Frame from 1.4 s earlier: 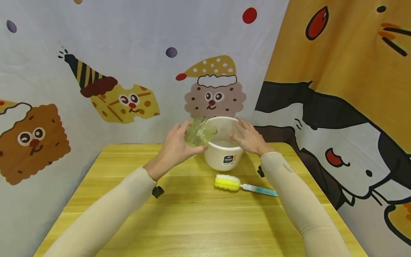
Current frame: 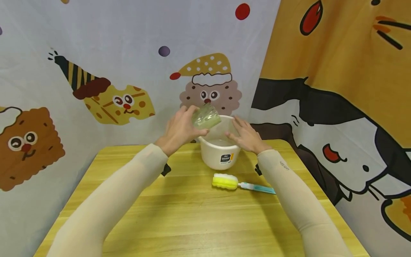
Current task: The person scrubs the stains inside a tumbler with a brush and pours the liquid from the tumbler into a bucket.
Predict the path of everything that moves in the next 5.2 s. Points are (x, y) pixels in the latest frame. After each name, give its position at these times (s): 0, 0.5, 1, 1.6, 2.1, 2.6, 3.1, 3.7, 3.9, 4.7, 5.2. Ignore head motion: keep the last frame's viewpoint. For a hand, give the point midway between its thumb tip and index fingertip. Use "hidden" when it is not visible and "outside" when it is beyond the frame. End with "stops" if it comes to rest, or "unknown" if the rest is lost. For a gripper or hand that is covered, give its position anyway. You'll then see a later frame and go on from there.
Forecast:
green translucent tumbler: (205, 118) (207, 116) (208, 116) (208, 117) (208, 119) (208, 120) (208, 121) (208, 121) (207, 121) (201, 124) (196, 132)
left hand: (205, 120) (206, 118) (206, 118) (206, 118) (206, 119) (206, 119) (206, 119) (204, 122) (204, 123) (198, 121) (194, 129)

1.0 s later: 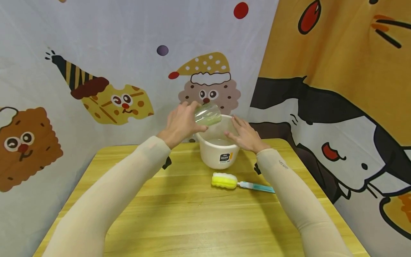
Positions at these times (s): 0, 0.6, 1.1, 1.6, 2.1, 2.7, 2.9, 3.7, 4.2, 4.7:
green translucent tumbler: (207, 115) (207, 116) (207, 118) (207, 119) (207, 120) (207, 120) (206, 121) (200, 124) (195, 131) (184, 141)
left hand: (205, 117) (205, 117) (205, 118) (205, 119) (205, 119) (203, 121) (203, 123) (197, 120) (193, 128) (179, 140)

